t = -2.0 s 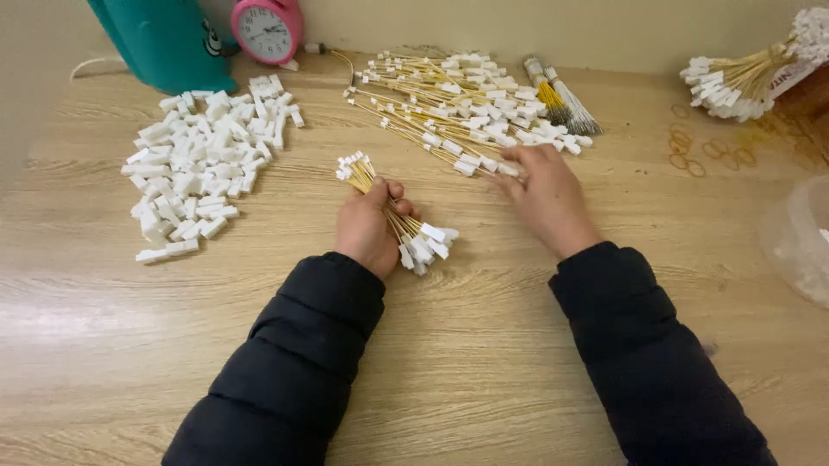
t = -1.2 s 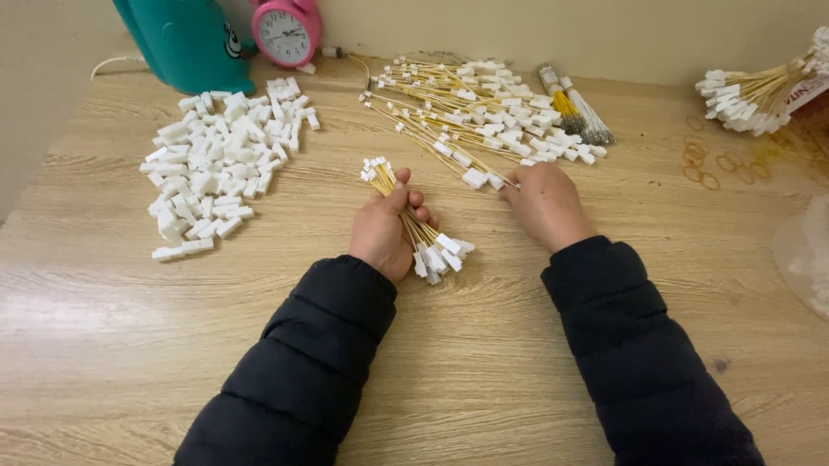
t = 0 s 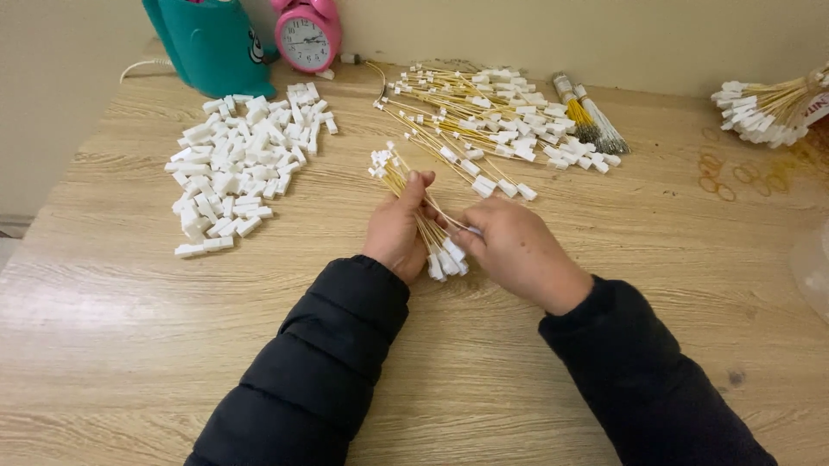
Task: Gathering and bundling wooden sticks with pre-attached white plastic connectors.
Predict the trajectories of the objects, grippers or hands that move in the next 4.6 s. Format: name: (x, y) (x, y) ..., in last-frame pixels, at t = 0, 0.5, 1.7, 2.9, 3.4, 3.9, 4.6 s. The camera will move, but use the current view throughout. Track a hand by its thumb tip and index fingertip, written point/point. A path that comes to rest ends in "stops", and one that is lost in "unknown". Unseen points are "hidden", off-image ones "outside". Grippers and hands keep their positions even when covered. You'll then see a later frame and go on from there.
wooden stick with white connector: hidden (443, 183) (418, 204) hidden hidden hidden hidden
wooden stick with white connector: hidden hidden (426, 145) (431, 156) (418, 196) hidden hidden
wooden stick with white connector: hidden hidden hidden hidden (464, 152) (476, 162) (435, 195)
left hand: (416, 171)/(430, 181) (400, 177)/(419, 185) (392, 167)/(413, 178) (391, 176)/(410, 182) (395, 170)/(425, 181) (394, 172)/(418, 181) (414, 172)/(427, 186)
right hand: (454, 237)/(459, 237) (476, 164)/(460, 161) (444, 213)/(443, 212) (463, 184)/(469, 171) (493, 190)/(488, 186) (510, 193)/(514, 184) (468, 217)/(474, 204)

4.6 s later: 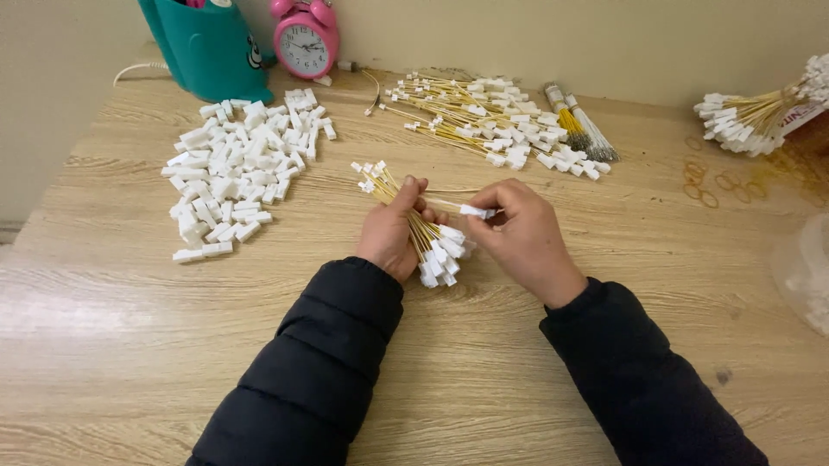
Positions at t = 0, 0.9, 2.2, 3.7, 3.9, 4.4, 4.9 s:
bundle of wooden sticks with white connectors: (413, 221) (409, 226) (411, 223) (443, 213) (458, 214) (442, 211) (414, 192)
left hand: (412, 176)/(424, 190) (400, 186)/(414, 185) (396, 178)/(420, 185) (460, 179)/(477, 176) (486, 198)/(483, 227) (470, 162)/(473, 173) (466, 170)/(452, 151)
right hand: (467, 220)/(472, 208) (510, 196)/(512, 185) (482, 204)/(489, 190) (514, 120)/(501, 95) (480, 146)/(454, 74) (531, 88)/(485, 36) (405, 227)/(387, 206)

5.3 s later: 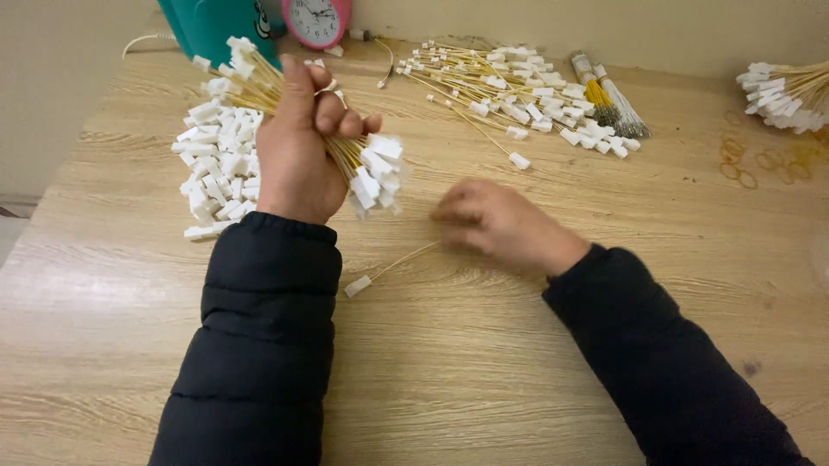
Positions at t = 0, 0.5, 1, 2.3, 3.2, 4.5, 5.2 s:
bundle of wooden sticks with white connectors: (311, 127) (357, 160) (454, 189) (415, 178) (413, 176) (399, 193) (410, 199)
wooden stick with white connector: (399, 261) (479, 120) (489, 145) hidden hidden hidden hidden
wooden stick with white connector: (482, 131) (482, 131) (482, 131) (449, 106) hidden hidden hidden
wooden stick with white connector: hidden hidden hidden hidden hidden (462, 177) (444, 162)
left hand: (285, 59)/(326, 82) (347, 95)/(369, 107) (490, 157)/(504, 184) (405, 128)/(419, 117) (396, 126)/(420, 136) (386, 138)/(409, 147) (419, 142)/(420, 163)
right hand: (441, 236)/(433, 218) (518, 153)/(519, 155) (498, 110)/(519, 111) (481, 124)/(487, 119) (499, 109)/(505, 90) (440, 141)/(448, 142) (476, 202)/(491, 195)

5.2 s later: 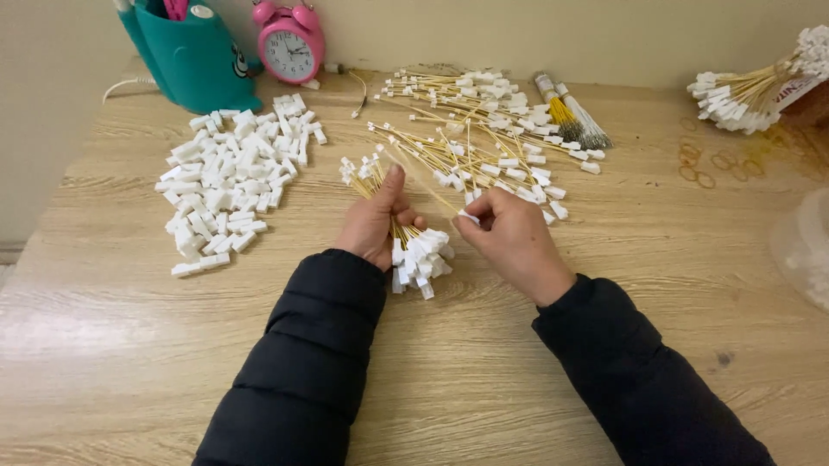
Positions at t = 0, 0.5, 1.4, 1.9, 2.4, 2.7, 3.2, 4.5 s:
bundle of wooden sticks with white connectors: (395, 223) (398, 219) (397, 220) (395, 218) (406, 214) (401, 215) (403, 216) (426, 213)
wooden stick with white connector: (425, 185) (415, 204) hidden hidden hidden hidden hidden hidden
wooden stick with white connector: hidden (467, 164) (436, 180) (419, 198) hidden hidden hidden hidden
left hand: (399, 168)/(402, 187) (390, 168)/(410, 180) (409, 165)/(416, 176) (389, 164)/(409, 172) (390, 164)/(405, 177) (391, 166)/(404, 175) (397, 168)/(406, 176) (426, 170)/(447, 180)
right hand: (458, 221)/(471, 214) (486, 199)/(487, 205) (467, 215)/(469, 215) (481, 180)/(472, 181) (456, 193)/(452, 185) (453, 197)/(445, 187) (473, 216)/(458, 216) (457, 211)/(448, 215)

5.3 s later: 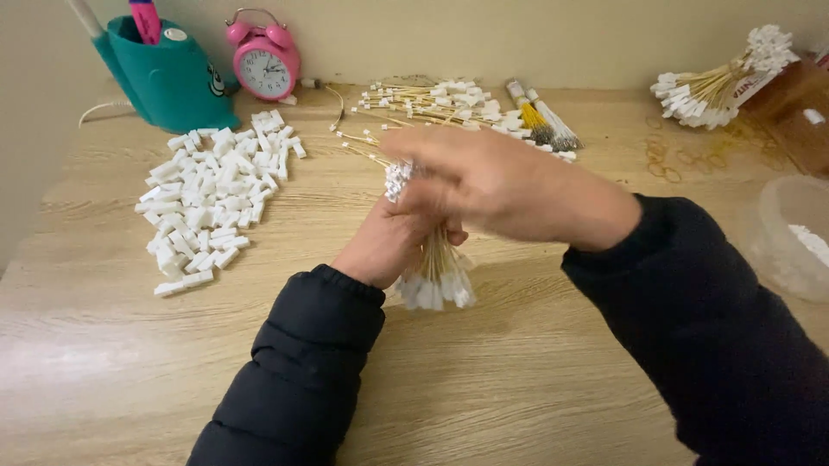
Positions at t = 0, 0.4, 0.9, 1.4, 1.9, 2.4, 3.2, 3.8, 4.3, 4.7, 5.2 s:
bundle of wooden sticks with white connectors: (427, 236) (427, 253) (429, 253) (431, 258) (430, 258) (429, 249) (442, 243) (379, 243) (383, 246) (345, 247) (339, 254)
wooden stick with white connector: hidden hidden hidden hidden hidden hidden hidden (445, 182) (487, 189) (508, 161) (522, 203)
left hand: (454, 191)/(453, 214) (458, 235)/(435, 240) (444, 235)/(449, 209) (451, 250)/(447, 223) (462, 244)/(464, 214) (468, 211)/(461, 216) (447, 192)/(456, 199) (378, 185)/(383, 186) (374, 194)/(391, 188) (340, 189)/(356, 185) (337, 198)/(352, 193)
right hand: (410, 179)/(385, 124) (431, 219)/(384, 152) (438, 192)/(432, 166) (435, 224)/(431, 187) (428, 200)/(429, 191) (400, 224)/(387, 139) (425, 182)/(397, 153) (483, 209)/(489, 198) (528, 185)/(523, 170) (543, 155)/(549, 155) (568, 211)/(562, 215)

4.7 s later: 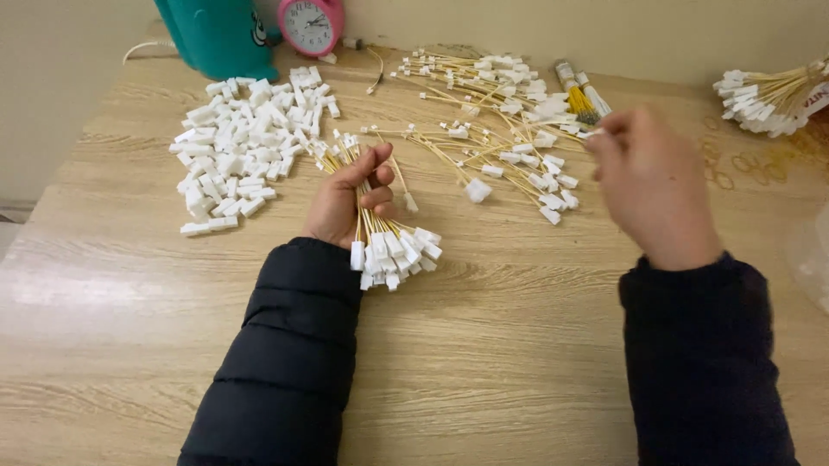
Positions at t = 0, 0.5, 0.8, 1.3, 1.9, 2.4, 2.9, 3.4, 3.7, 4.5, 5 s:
wooden stick with white connector: (551, 138) (559, 186) (631, 117) hidden hidden hidden hidden hidden hidden hidden hidden
wooden stick with white connector: (396, 171) (396, 171) (396, 171) (396, 171) (396, 171) (399, 157) (394, 203) hidden hidden hidden hidden
wooden stick with white connector: hidden hidden hidden hidden hidden hidden (446, 171) (452, 170) (411, 208) hidden hidden
left hand: (371, 152)/(387, 149) (367, 160)/(383, 156) (370, 162)/(386, 159) (374, 166)/(395, 162) (371, 164)/(389, 160) (372, 159)/(372, 165) (357, 158)/(376, 165) (374, 161)/(386, 169) (389, 164)/(388, 180) (373, 162)/(391, 177) (368, 169)/(388, 182)
right hand: (591, 133)/(596, 136) (608, 199)/(600, 203) (664, 142)/(658, 152) (522, 160)/(522, 152) (423, 205)/(429, 197) (417, 212)/(425, 207) (479, 175)/(478, 173) (474, 204)/(489, 194) (437, 245)/(445, 233) (453, 118)/(451, 117) (536, 166)/(532, 158)

